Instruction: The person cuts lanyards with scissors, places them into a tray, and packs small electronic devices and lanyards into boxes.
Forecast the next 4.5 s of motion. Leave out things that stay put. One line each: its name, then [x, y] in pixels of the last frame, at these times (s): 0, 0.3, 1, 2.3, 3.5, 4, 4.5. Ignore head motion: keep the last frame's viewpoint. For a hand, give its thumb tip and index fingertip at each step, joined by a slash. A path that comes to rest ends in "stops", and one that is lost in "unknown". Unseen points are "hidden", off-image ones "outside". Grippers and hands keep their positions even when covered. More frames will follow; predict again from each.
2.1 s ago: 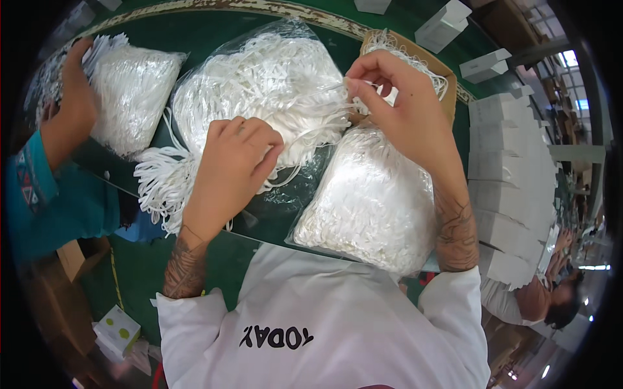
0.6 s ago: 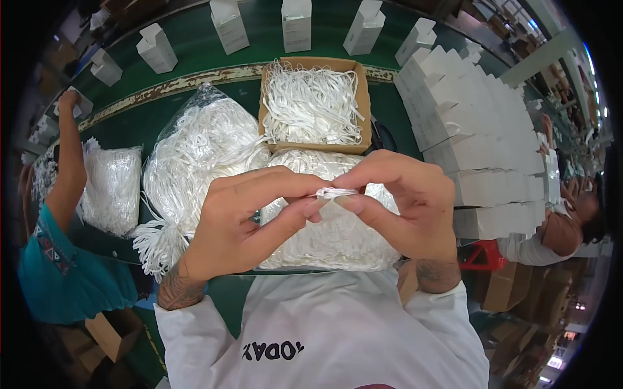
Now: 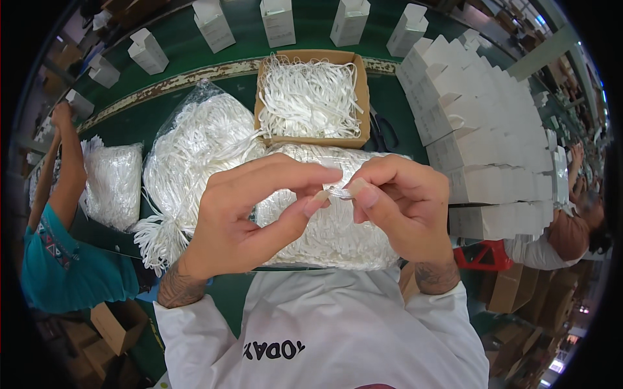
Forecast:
left hand: [305, 191]/[323, 168] [305, 197]/[321, 182] [299, 181]/[311, 166] [303, 185]/[305, 177] [304, 97]/[303, 93] [279, 139]/[286, 125] [223, 220]/[219, 211]
right hand: [355, 196]/[346, 190] [349, 191]/[338, 187] [337, 179]/[334, 165] [348, 178]/[345, 174] [336, 60]/[339, 57] [314, 163]/[321, 148] [281, 228]/[276, 203]

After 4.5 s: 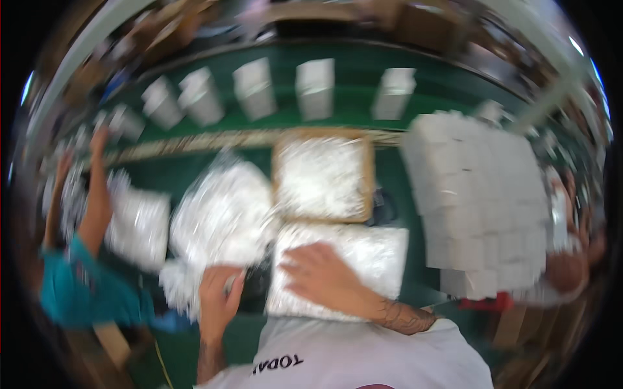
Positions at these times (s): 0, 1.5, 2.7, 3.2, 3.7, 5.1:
bundle of white lanyards: [180, 287] [185, 289] [243, 260] [242, 260] [231, 258] [226, 269]
left hand: [240, 277]/[238, 270] [210, 286]/[198, 269] [232, 239]/[240, 224] [225, 231]/[234, 219] [221, 228]/[231, 226] [196, 218]/[198, 207]
right hand: [289, 288]/[286, 267] [212, 268]/[208, 264] [248, 247]/[245, 232] [239, 242]/[239, 229] [239, 243]/[235, 236] [226, 257]/[223, 234]

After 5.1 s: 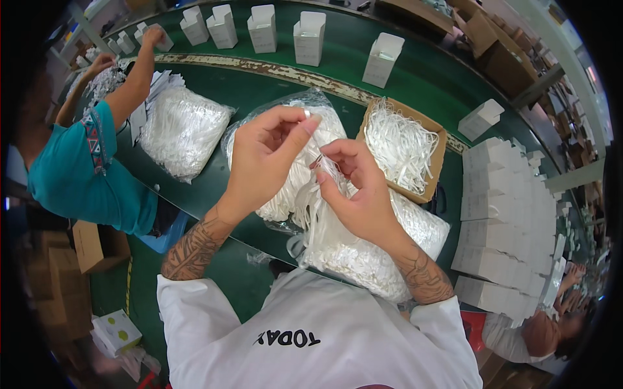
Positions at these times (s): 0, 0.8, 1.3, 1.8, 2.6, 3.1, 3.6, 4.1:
blue-handled scissors: [437, 201] [435, 193] [435, 188] [437, 179] [372, 153] [371, 137] [445, 182] [445, 175]
bundle of white lanyards: [314, 190] [409, 149] [415, 150] [407, 149] [418, 142] [438, 145] stops
left hand: [313, 125]/[314, 118] [394, 109]/[384, 109] [378, 112]/[377, 110] [373, 105]/[389, 106] [361, 105]/[367, 94] [358, 107]/[369, 99] [282, 77]/[296, 60] [384, 150]/[389, 149]
right hand: [318, 179]/[326, 155] [406, 123]/[412, 112] [429, 202]/[441, 196] [432, 197]/[441, 194] [387, 146]/[352, 168] [371, 124]/[352, 147] [436, 190]/[440, 194] [443, 179]/[452, 176]

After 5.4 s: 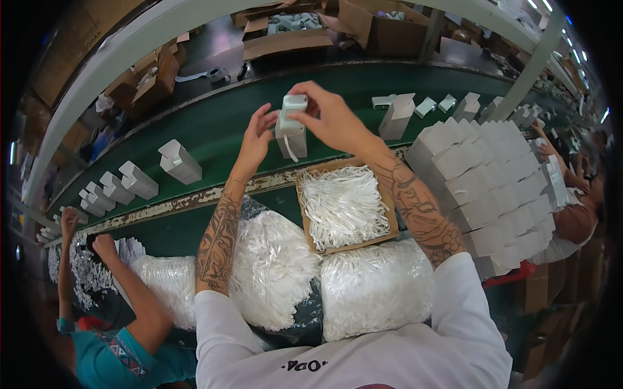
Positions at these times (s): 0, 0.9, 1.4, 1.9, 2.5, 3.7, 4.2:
small pale green device: [293, 112] [267, 116] [268, 136] hidden hidden hidden hidden
small pale green device: [383, 101] [383, 101] [383, 101] [383, 101] [383, 101] [299, 94] [312, 100]
white lanyard: hidden hidden hidden [352, 200] [340, 112] hidden hidden
left hand: [277, 135]/[269, 104] [281, 149]/[255, 105] [283, 146]/[272, 123] [349, 204]/[344, 198] [325, 112]/[317, 110] [289, 97]/[283, 91] [306, 91]/[281, 101]
right hand: [294, 116]/[295, 95] [273, 122]/[272, 104] [287, 257]/[293, 250] [300, 315]/[305, 307] [297, 319]/[299, 310] [301, 324]/[300, 316] [304, 321]/[305, 311]

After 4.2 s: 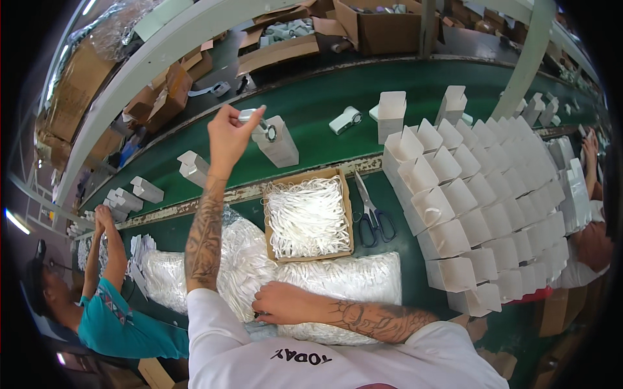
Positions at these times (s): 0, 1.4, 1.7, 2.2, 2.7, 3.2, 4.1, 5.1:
small pale green device: [345, 120] [345, 120] [345, 120] [345, 120] [293, 129] [330, 113] hidden hidden
white lanyard: hidden [336, 117] [352, 113] hidden hidden hidden hidden hidden
left hand: [261, 111]/[241, 123] [336, 119]/[326, 116] [342, 104]/[331, 99] [335, 106]/[330, 98] [288, 138]/[281, 126] [300, 127]/[291, 117] [279, 206]/[282, 199] [277, 204]/[279, 199]
right hand: [263, 321]/[266, 312] [262, 320]/[265, 312] [260, 322]/[261, 313] [261, 321]/[263, 314] [263, 323]/[264, 316] [258, 315]/[258, 306] [263, 294]/[270, 285] [270, 303]/[272, 294]

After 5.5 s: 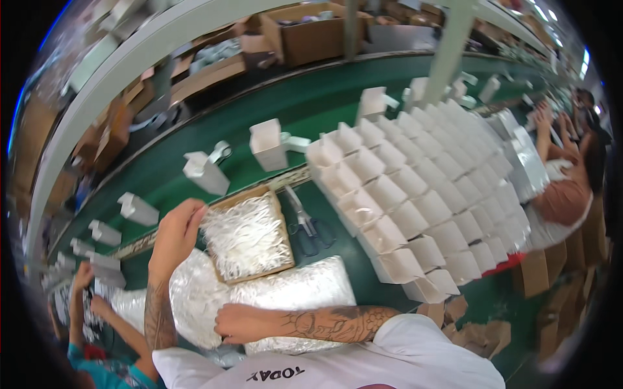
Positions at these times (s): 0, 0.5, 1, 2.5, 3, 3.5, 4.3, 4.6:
small pale green device: [220, 152] [220, 152] [220, 152] [220, 152] [220, 152] [137, 183] hidden hidden
small pale green device: [295, 143] [295, 143] [295, 143] [295, 143] [295, 143] [295, 143] [295, 143] [252, 148]
white lanyard: [212, 211] [212, 157] [216, 151] hidden hidden hidden hidden hidden
white lanyard: hidden hidden hidden [199, 152] [178, 181] hidden hidden hidden
left hand: [201, 211]/[202, 208] [204, 153]/[207, 147] [219, 144]/[222, 145] [175, 202]/[177, 198] [171, 189]/[172, 184] [119, 188]/[116, 193] [178, 187]/[169, 186] [215, 182]/[220, 176]
right hand: [230, 342]/[231, 332] [229, 348]/[230, 340] [227, 347]/[228, 338] [200, 152]/[203, 146] [199, 206]/[195, 186] [221, 311]/[210, 299] [222, 266]/[219, 255] [237, 253]/[241, 248]

